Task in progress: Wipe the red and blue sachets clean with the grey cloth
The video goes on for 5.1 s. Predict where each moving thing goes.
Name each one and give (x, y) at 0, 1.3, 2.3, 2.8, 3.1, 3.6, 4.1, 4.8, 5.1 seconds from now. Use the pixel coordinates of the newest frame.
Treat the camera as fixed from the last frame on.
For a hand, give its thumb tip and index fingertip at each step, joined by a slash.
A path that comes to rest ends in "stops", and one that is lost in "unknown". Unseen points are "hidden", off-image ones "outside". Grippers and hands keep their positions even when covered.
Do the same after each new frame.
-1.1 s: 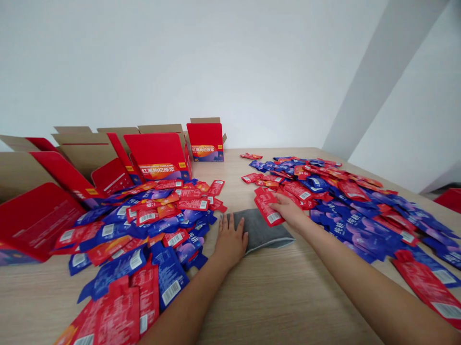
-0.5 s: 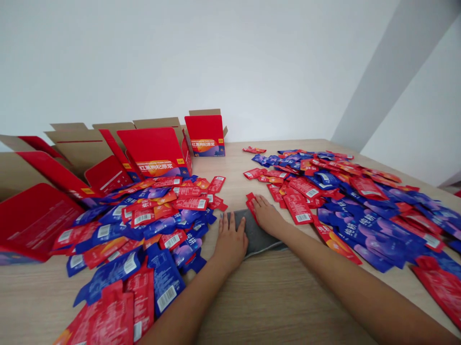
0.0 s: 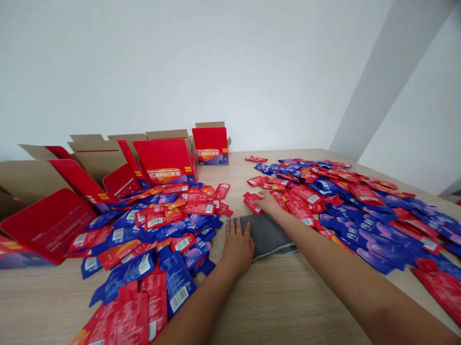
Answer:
red sachet: (254, 202) (192, 208) stops
red sachet: (301, 212) (252, 232) (257, 226) (265, 223) (268, 224) (250, 230) (250, 214) (262, 229) (255, 213)
left hand: (252, 239)/(249, 223) (242, 238)/(241, 222) (243, 239)/(241, 223) (241, 239)/(240, 223) (243, 239)/(241, 223) (242, 240)/(242, 222) (241, 239)/(242, 224) (244, 240)/(245, 223) (245, 240)/(248, 224)
right hand: (252, 200)/(254, 192) (254, 227)/(247, 216) (263, 216)/(254, 205) (267, 226)/(258, 215) (272, 223)/(262, 209) (256, 240)/(246, 229) (248, 225)/(246, 213) (268, 238)/(260, 225) (259, 220)/(254, 212)

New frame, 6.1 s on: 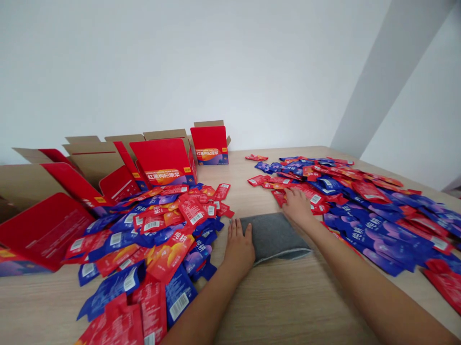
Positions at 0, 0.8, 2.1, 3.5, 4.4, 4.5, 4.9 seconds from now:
red sachet: hidden (296, 189) (284, 247) (250, 229) (263, 243) (264, 247) (264, 231)
right hand: (284, 201)/(283, 189) (302, 183)/(296, 183) (265, 225)/(262, 213) (254, 234)/(247, 221) (279, 231)/(260, 230) (279, 239)/(257, 239) (270, 233)/(262, 231)

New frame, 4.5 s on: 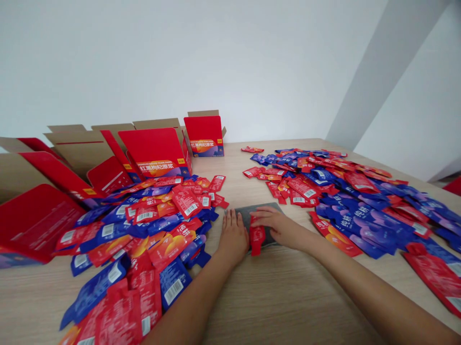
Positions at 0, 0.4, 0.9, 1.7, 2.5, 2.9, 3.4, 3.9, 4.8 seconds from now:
red sachet: (257, 236) (258, 221) (254, 220) (250, 209) (255, 193) (224, 194) (175, 266) stops
red sachet: hidden hidden hidden hidden hidden hidden hidden (290, 183) (269, 216)
right hand: (272, 228)/(251, 228) (263, 222)/(256, 221) (264, 226)/(251, 214) (265, 216)/(252, 204) (260, 204)/(251, 194) (237, 180)/(234, 169) (277, 195)/(279, 185) (296, 184)/(294, 182) (269, 224)/(263, 211)

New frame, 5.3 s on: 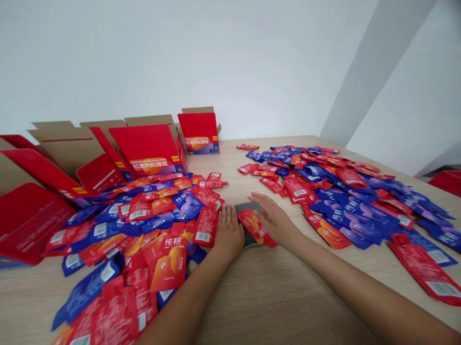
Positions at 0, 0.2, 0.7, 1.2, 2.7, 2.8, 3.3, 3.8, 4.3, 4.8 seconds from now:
red sachet: (255, 226) (246, 222) (263, 211) (265, 227) (260, 201) (260, 202) (257, 202) (243, 198) (209, 214) (158, 237)
left hand: (239, 223)/(233, 207) (239, 224)/(234, 209) (240, 223)/(234, 209) (240, 223)/(234, 209) (248, 226)/(247, 212) (249, 226)/(247, 212) (248, 226)/(239, 209) stops
right hand: (259, 212)/(247, 199) (250, 221)/(241, 210) (268, 217)/(256, 207) (280, 229)/(259, 224) (259, 210)/(259, 195) (261, 212)/(262, 195) (262, 211)/(257, 194) (246, 210)/(242, 200) (243, 195)/(240, 186) (264, 187)/(267, 176)

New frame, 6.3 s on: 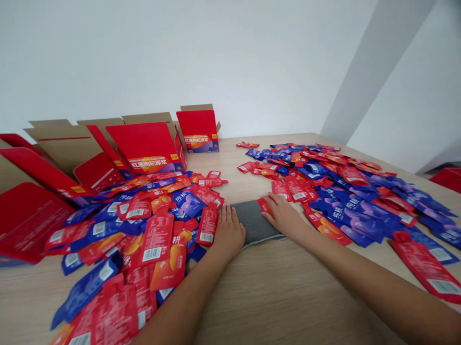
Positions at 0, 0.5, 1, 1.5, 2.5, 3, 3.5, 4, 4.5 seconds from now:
red sachet: (264, 205) (251, 218) (259, 214) (264, 216) (248, 192) (247, 195) (246, 192) (246, 213) (246, 188)
right hand: (264, 211)/(263, 197) (255, 207)/(245, 195) (260, 210)/(252, 200) (260, 208)/(255, 188) (249, 200)/(245, 191) (252, 195)/(254, 187) (248, 194)/(252, 177) (251, 222)/(243, 211) (247, 193)/(246, 180)

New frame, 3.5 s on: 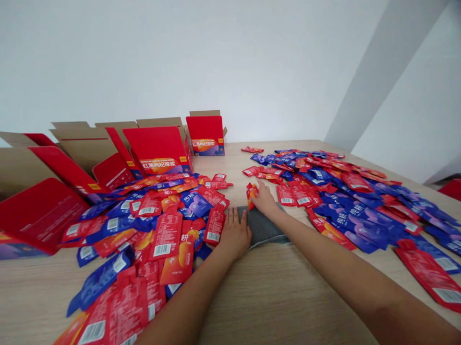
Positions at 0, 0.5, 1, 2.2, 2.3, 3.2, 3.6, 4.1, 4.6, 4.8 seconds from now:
red sachet: (252, 195) (252, 214) (252, 191) (181, 196) stops
red sachet: (286, 196) (286, 196) (286, 196) (287, 188) (273, 192) (270, 202) (258, 219) (274, 212) (268, 204) (258, 220)
right hand: (253, 196)/(258, 180) (256, 223)/(249, 213) (253, 196)/(252, 183) (289, 190)/(290, 173) (277, 195)/(276, 179) (273, 206)/(265, 192) (258, 207)/(252, 199) (272, 204)/(272, 194) (268, 211)/(267, 197) (258, 223)/(251, 215)

